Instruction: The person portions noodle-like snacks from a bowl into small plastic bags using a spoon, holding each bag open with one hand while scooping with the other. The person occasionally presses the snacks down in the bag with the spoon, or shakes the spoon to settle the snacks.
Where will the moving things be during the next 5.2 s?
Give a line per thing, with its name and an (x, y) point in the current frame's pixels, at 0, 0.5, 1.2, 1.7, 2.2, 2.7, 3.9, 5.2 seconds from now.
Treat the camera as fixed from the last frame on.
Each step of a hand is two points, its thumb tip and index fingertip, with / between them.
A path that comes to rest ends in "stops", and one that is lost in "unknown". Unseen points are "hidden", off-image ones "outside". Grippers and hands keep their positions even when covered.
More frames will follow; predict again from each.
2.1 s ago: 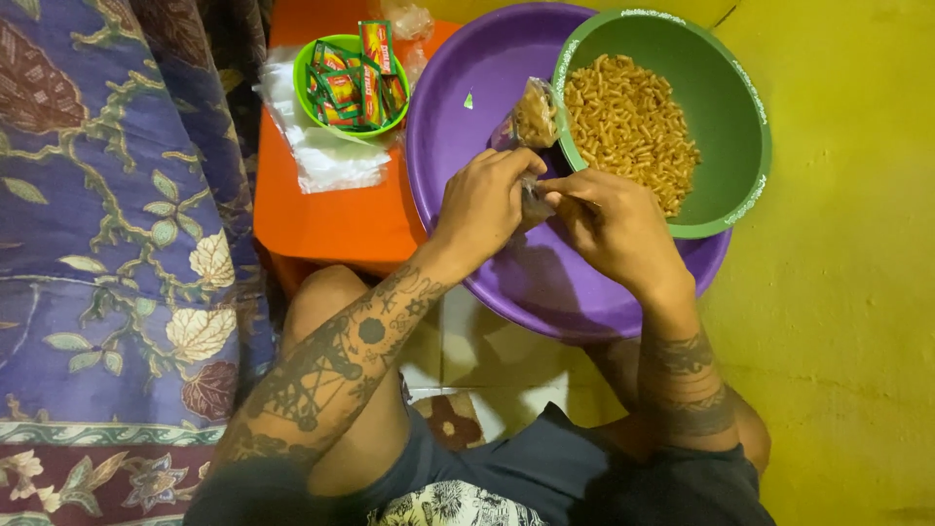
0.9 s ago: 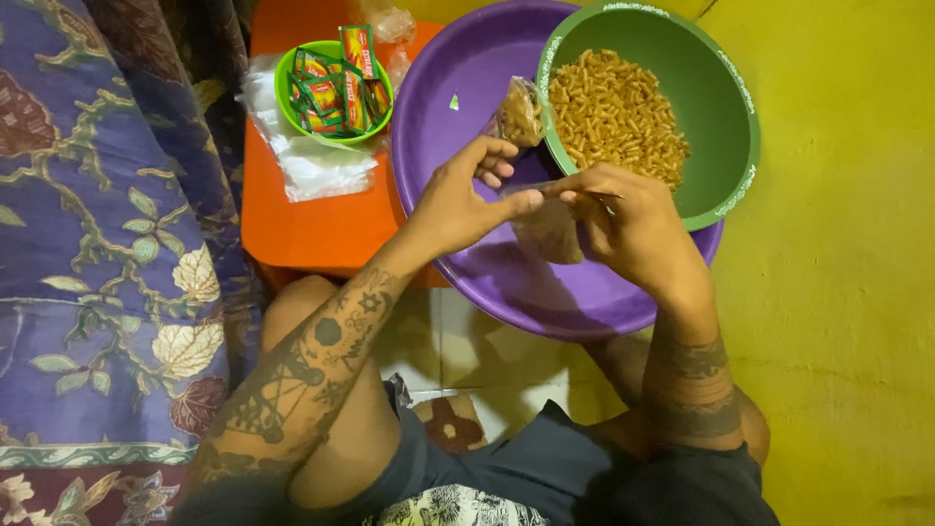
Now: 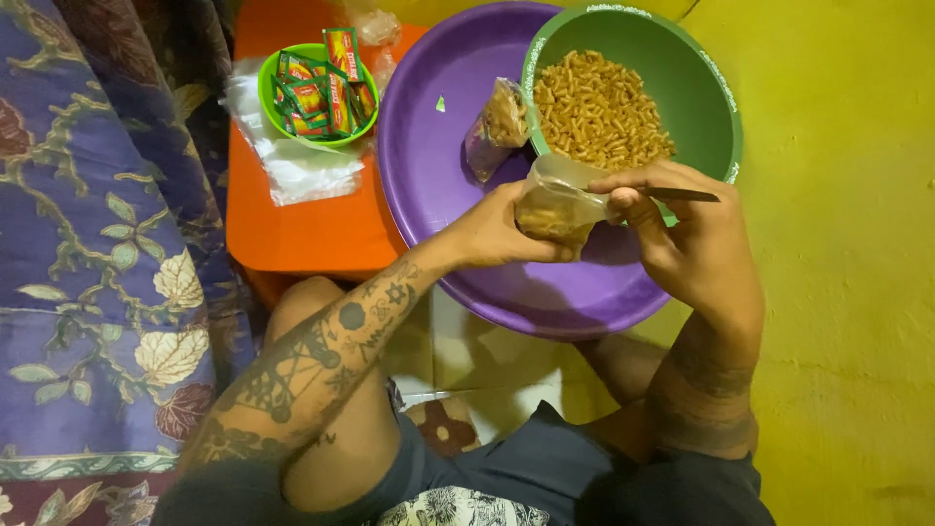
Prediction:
clear plastic snack bag: (557, 205) (549, 188) (544, 179) (537, 172) (529, 167) (527, 171) (498, 139) (519, 173)
metal spoon: (643, 191) (639, 190) (610, 196) (597, 186) (609, 181) (595, 182) (671, 118) (616, 153)
left hand: (560, 258)/(574, 214) (546, 243)/(560, 191) (536, 233)/(542, 172) (531, 228)/(537, 166) (527, 221)/(529, 161) (526, 222)/(524, 168) (508, 194)/(491, 147) (512, 222)/(509, 183)
right hand: (611, 197)/(600, 185) (602, 194)/(598, 182) (585, 205)/(574, 186) (594, 192)/(584, 174) (602, 187)/(591, 167) (592, 192)/(577, 168) (697, 109)/(674, 108) (608, 144)/(600, 148)

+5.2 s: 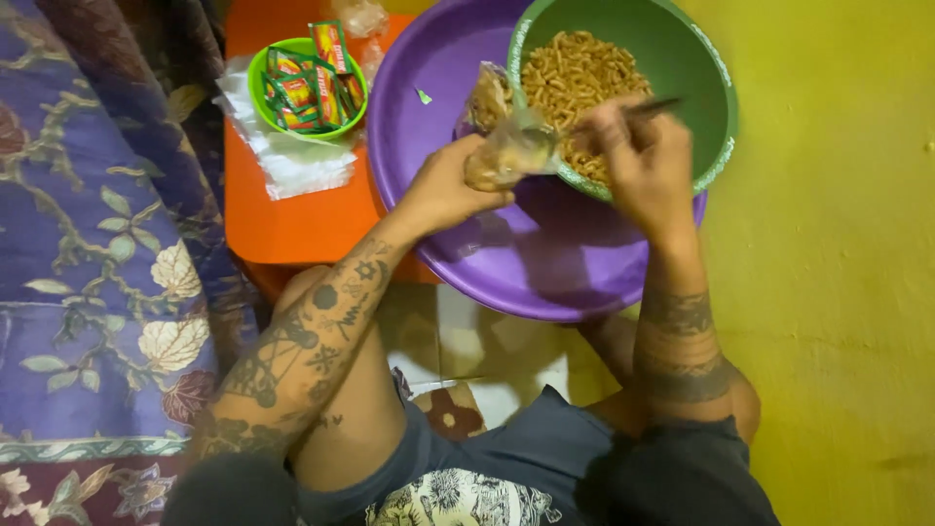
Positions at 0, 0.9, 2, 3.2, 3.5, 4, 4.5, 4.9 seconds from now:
clear plastic snack bag: (508, 153) (539, 139) (534, 147) (537, 142) (530, 142) (531, 148) (535, 154) (538, 190)
metal spoon: (602, 124) (607, 131) (600, 143) (624, 131) (618, 132) (626, 128) (583, 158) (615, 164)
left hand: (504, 203)/(499, 164) (554, 181)/(529, 141) (541, 187)/(523, 148) (550, 193)/(535, 149) (543, 198)/(524, 156) (541, 208)/(520, 168) (542, 200)/(529, 155) (544, 256)/(554, 210)
right hand: (593, 115)/(586, 120) (605, 116)/(584, 128) (576, 138)/(562, 146) (623, 129)/(604, 132) (596, 125)/(578, 131) (609, 116)/(586, 128) (549, 146)/(541, 154) (593, 161)/(557, 172)

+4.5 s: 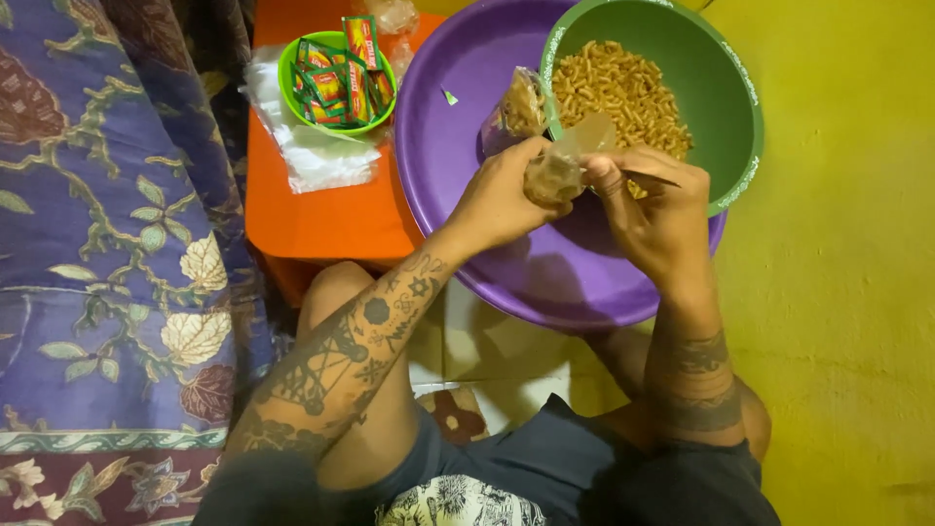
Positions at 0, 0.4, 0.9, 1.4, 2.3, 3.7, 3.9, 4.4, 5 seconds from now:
clear plastic snack bag: (565, 164) (567, 201) (565, 180) (562, 176) (565, 159) (565, 165) (564, 164) (528, 148) (493, 132)
metal spoon: (621, 172) (655, 181) (627, 174) (652, 179) (670, 176) (642, 177) (667, 178) (712, 115) (650, 147)
left hand: (568, 210)/(558, 165) (570, 268)/(581, 221) (565, 225)/(554, 187) (562, 221)/(548, 189) (575, 211)/(561, 176) (581, 216)/(564, 171) (576, 210)/(560, 168) (532, 197)/(524, 146) (500, 180)/(489, 136)
right hand: (587, 158)/(578, 165) (636, 177)/(592, 184) (605, 160)/(598, 195) (622, 165)/(596, 168) (656, 158)/(620, 169) (587, 165)/(586, 165) (605, 155)/(601, 158) (725, 101)/(689, 97) (640, 135)/(676, 109)

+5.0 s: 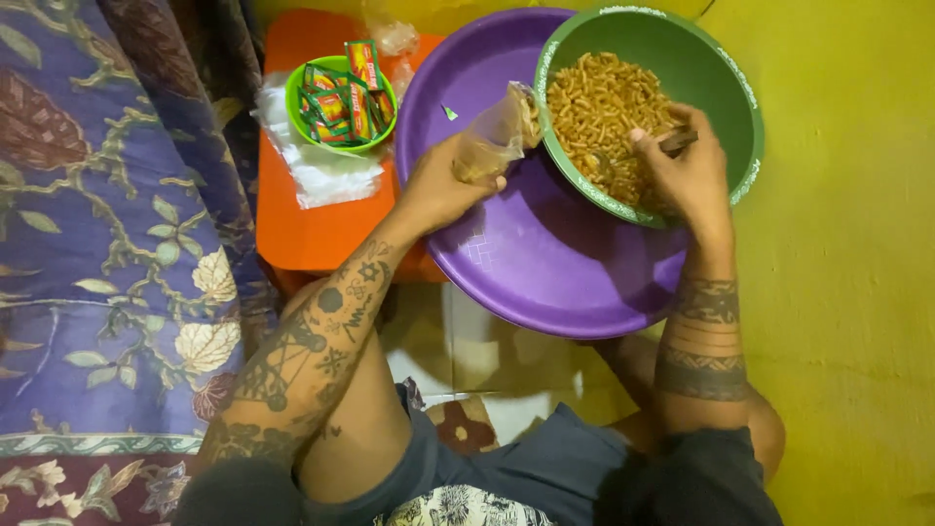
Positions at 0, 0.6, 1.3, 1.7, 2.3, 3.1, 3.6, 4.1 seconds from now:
clear plastic snack bag: (489, 142) (504, 170) (515, 216) (520, 182) (514, 183) stops
left hand: (496, 187)/(485, 145) (522, 218)/(514, 181) (494, 186)/(505, 185) (496, 145)/(503, 143) (504, 134)/(509, 134) (549, 249)/(593, 188) (420, 131)/(462, 169) (461, 160)/(475, 130)
right hand: (635, 137)/(671, 110) (520, 204)/(521, 173) (547, 201)/(552, 198) (558, 168)/(566, 167) (559, 171)/(564, 167) (567, 290)/(508, 210) (603, 130)/(594, 89) (606, 186)/(609, 130)

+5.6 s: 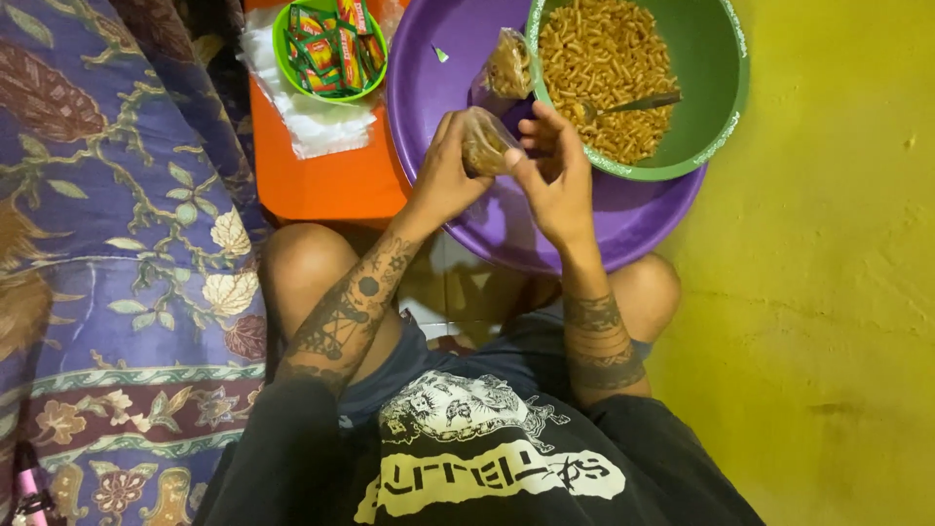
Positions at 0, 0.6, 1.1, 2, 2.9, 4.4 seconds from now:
clear plastic snack bag: (486, 143) (491, 142) (492, 148) (464, 108) (491, 122) (495, 135)
metal spoon: (621, 107) (621, 107) (621, 107) (661, 86) (676, 97) (524, 147)
left hand: (489, 178)/(482, 118) (493, 172)/(491, 118) (496, 177)/(497, 122) (491, 148)/(475, 98) (500, 166)/(484, 104) (493, 163)/(492, 123)
right hand: (506, 156)/(534, 107) (495, 165)/(504, 157) (503, 159)/(536, 112) (666, 80)/(653, 99) (692, 84)/(669, 92) (514, 149)/(507, 146)

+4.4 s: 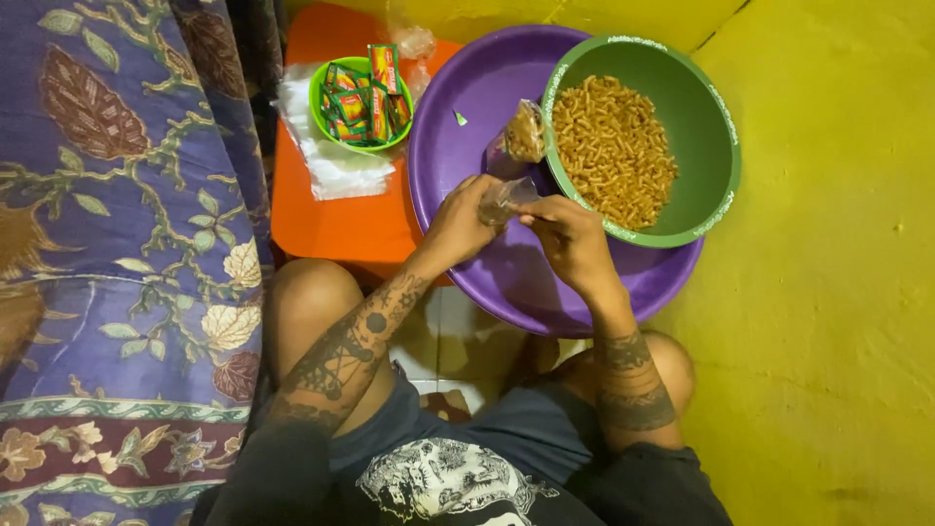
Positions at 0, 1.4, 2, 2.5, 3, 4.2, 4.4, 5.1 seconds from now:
metal spoon: (538, 216) (558, 220) (569, 222) (558, 226) (547, 226) (657, 184) (731, 184) (701, 181)
right hand: (524, 217)/(518, 214) (532, 214)/(524, 206) (544, 212)/(533, 206) (533, 216)/(523, 209) (518, 219)/(509, 209) (652, 173)/(636, 168) (732, 176)/(725, 175) (701, 174)/(684, 181)

